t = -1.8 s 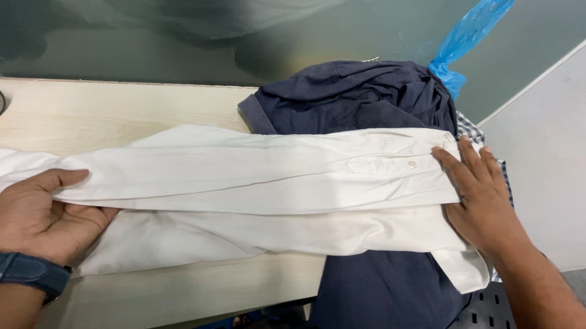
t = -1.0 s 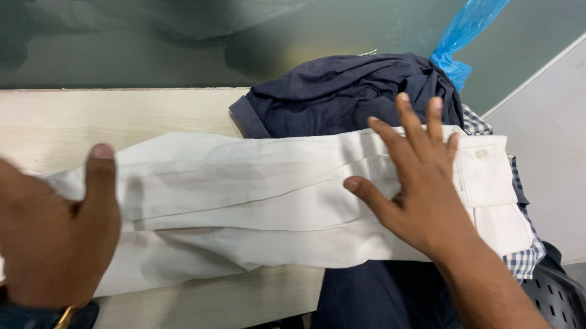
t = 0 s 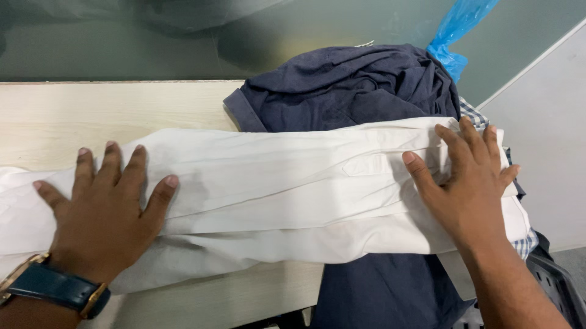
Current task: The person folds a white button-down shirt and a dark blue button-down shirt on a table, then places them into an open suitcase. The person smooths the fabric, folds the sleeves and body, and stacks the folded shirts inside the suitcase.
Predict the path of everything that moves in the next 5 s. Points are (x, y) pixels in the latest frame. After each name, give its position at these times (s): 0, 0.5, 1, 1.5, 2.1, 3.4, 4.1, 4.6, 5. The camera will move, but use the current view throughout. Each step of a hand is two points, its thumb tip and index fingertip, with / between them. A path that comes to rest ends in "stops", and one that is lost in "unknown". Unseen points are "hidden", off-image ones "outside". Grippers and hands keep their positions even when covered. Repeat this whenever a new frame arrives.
white button-down shirt: (266, 196) (303, 190) (303, 191) (302, 189) (285, 196) (171, 186) (177, 178) (170, 176) (174, 184)
left hand: (175, 186)/(142, 149) (281, 206)/(266, 160) (282, 208)/(265, 162) (282, 209)/(265, 164) (267, 222)/(248, 177) (212, 256)/(195, 203) (230, 244)/(232, 225) (232, 227)/(229, 215) (221, 227)/(218, 215)
right hand: (405, 161)/(434, 132) (487, 211)/(497, 210) (476, 216)/(479, 230) (465, 191)/(462, 196) (454, 174)/(480, 166) (262, 255)/(238, 187) (295, 241)/(291, 219) (263, 199)/(278, 199) (268, 195)/(281, 199)

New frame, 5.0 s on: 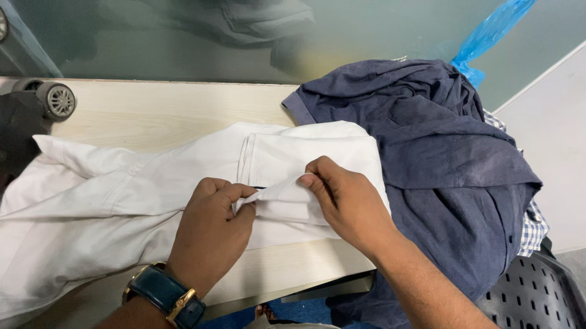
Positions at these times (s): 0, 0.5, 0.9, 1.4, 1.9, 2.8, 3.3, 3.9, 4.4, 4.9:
white button-down shirt: (220, 166) (222, 162) (234, 170) (220, 159) (226, 166) (225, 172) (231, 164) (242, 174) (241, 172) (272, 177)
left hand: (257, 207)/(253, 197) (256, 193)/(251, 190) (260, 199)/(257, 186) (264, 206)/(253, 189) (237, 203)/(241, 206) (250, 238)/(236, 232) (270, 225)/(252, 178) (267, 233)/(235, 182) (268, 238)/(237, 184) (286, 248)/(259, 180)
right hand: (303, 177)/(311, 184) (313, 166)/(313, 176) (317, 158)/(315, 173) (310, 162)/(307, 174) (302, 172)/(308, 176) (275, 216)/(283, 171) (305, 192)/(308, 172) (368, 198)/(351, 231) (355, 171)/(345, 187) (396, 160)/(392, 157)

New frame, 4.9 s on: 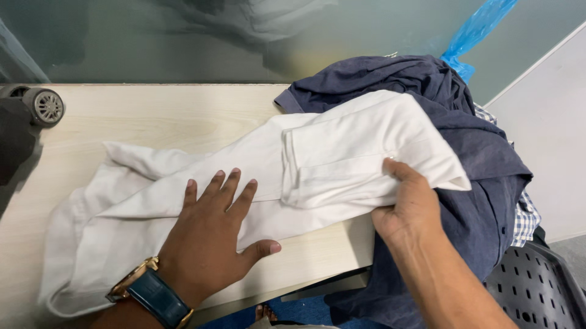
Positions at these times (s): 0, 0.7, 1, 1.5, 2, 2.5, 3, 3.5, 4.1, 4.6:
white button-down shirt: (266, 178) (305, 171) (213, 164) (220, 175) (219, 175) (217, 162) (255, 226) (244, 214) (244, 214) (240, 231)
left hand: (279, 247)/(253, 180) (254, 224)/(221, 176) (153, 217)/(112, 205) (134, 215)/(154, 240) (119, 195)/(149, 203) (50, 136)/(116, 133) (197, 191)/(186, 189) (183, 173)/(174, 166) (218, 209)/(185, 200) (185, 210)/(187, 213)
right hand: (386, 160)/(382, 159) (430, 135)/(442, 123) (249, 176)/(242, 125) (189, 267)/(179, 199) (203, 258)/(184, 186) (271, 94)/(256, 101) (285, 166)/(303, 169) (289, 155)/(289, 142) (275, 188)/(297, 182) (265, 205)/(256, 207)

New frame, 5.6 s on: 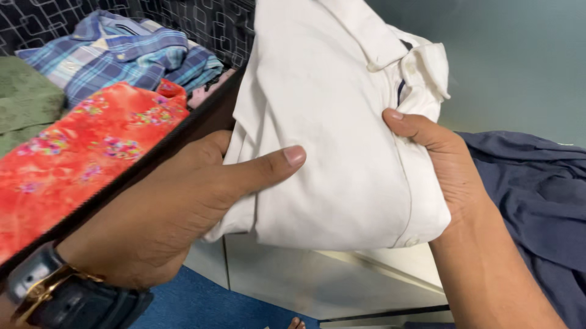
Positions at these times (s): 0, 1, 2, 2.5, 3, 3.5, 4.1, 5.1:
white button-down shirt: (334, 133) (172, 66) (173, 114) (156, 104) (157, 99) (175, 93) (187, 98) (176, 110)
left hand: (289, 152)/(285, 154) (130, 86)/(137, 78) (131, 104)/(99, 70) (167, 149)/(148, 96) (176, 160)/(166, 88) (193, 135)/(163, 88) (146, 102)/(135, 106) (156, 97)/(133, 99)
right hand: (391, 116)/(361, 114) (214, 56)/(214, 58) (136, 80)/(163, 41) (153, 126)/(163, 79) (158, 93)/(183, 59) (162, 96)/(184, 78) (171, 110)/(193, 100) (157, 71)/(124, 70)

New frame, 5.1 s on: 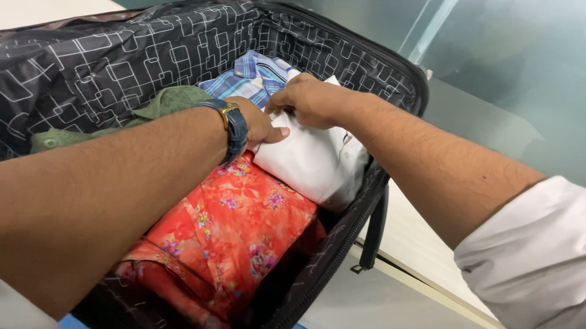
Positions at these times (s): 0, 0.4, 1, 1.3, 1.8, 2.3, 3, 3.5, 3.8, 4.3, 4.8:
white button-down shirt: (311, 151) (302, 145) (296, 152) (287, 129) (296, 131) (348, 127) (380, 95) stops
left hand: (287, 136)/(258, 134) (268, 127)/(235, 148) (265, 134)/(234, 147) (293, 165)/(257, 121) (310, 183)/(271, 126) (361, 162)/(339, 102) (525, 279)/(543, 208) outside/(514, 270) outside/(511, 266) (512, 323)/(517, 252) outside/(529, 271)
right hand: (299, 116)/(269, 112) (275, 92)/(268, 90) (278, 139)/(273, 96) (300, 172)/(291, 137) (300, 181)/(301, 159) (377, 146)/(382, 116) (542, 284)/(552, 236) outside/(559, 293) outside/(552, 280) (533, 304)/(536, 264) (559, 317)/(555, 289)

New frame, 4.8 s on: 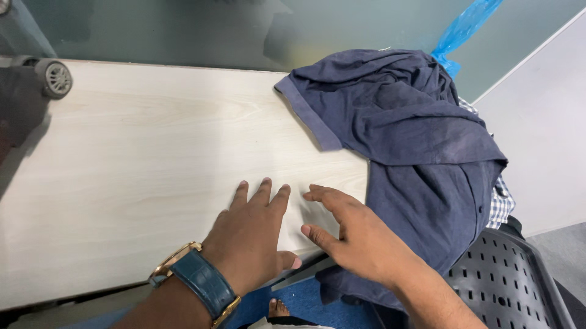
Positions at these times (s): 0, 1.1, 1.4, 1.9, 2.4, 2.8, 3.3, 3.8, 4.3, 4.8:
dark blue button-down shirt: (412, 151) (374, 156) (387, 151) (357, 146) (282, 181) (223, 202) (219, 211) (235, 233) (237, 245) (229, 221)
left hand: (295, 269)/(283, 190) (370, 219)/(349, 166) (364, 148)/(330, 152) (299, 164)/(294, 171) (155, 204)/(159, 156) (60, 261)/(59, 211) (115, 253)/(70, 227) (199, 202)/(209, 124) (192, 167)/(175, 149) (172, 131)/(141, 116)
right hand: (306, 229)/(306, 193) (424, 163)/(423, 144) (418, 141)/(414, 133) (325, 214)/(315, 210) (335, 137)/(356, 97) (280, 167)/(297, 100) (283, 155)/(296, 136) (295, 191)/(264, 176) (318, 228)/(310, 173) (346, 191)/(359, 205)

